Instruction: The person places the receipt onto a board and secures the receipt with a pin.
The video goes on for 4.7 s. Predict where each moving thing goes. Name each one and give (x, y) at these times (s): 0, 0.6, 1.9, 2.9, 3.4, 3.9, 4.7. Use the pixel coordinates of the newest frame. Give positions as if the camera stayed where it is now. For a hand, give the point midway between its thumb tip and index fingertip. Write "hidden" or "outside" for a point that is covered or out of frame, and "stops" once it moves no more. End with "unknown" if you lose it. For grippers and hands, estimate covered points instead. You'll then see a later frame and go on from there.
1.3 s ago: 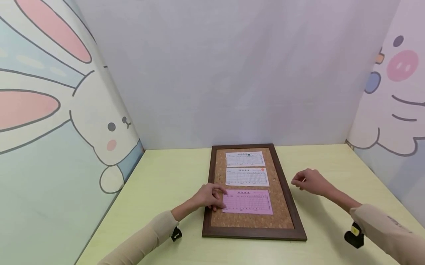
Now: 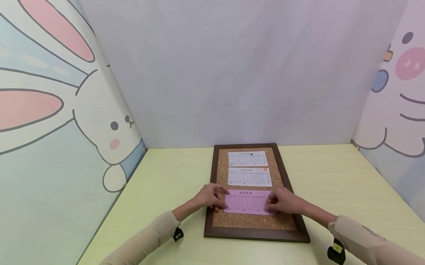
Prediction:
right hand: (267, 213) (267, 210) (272, 196) stops

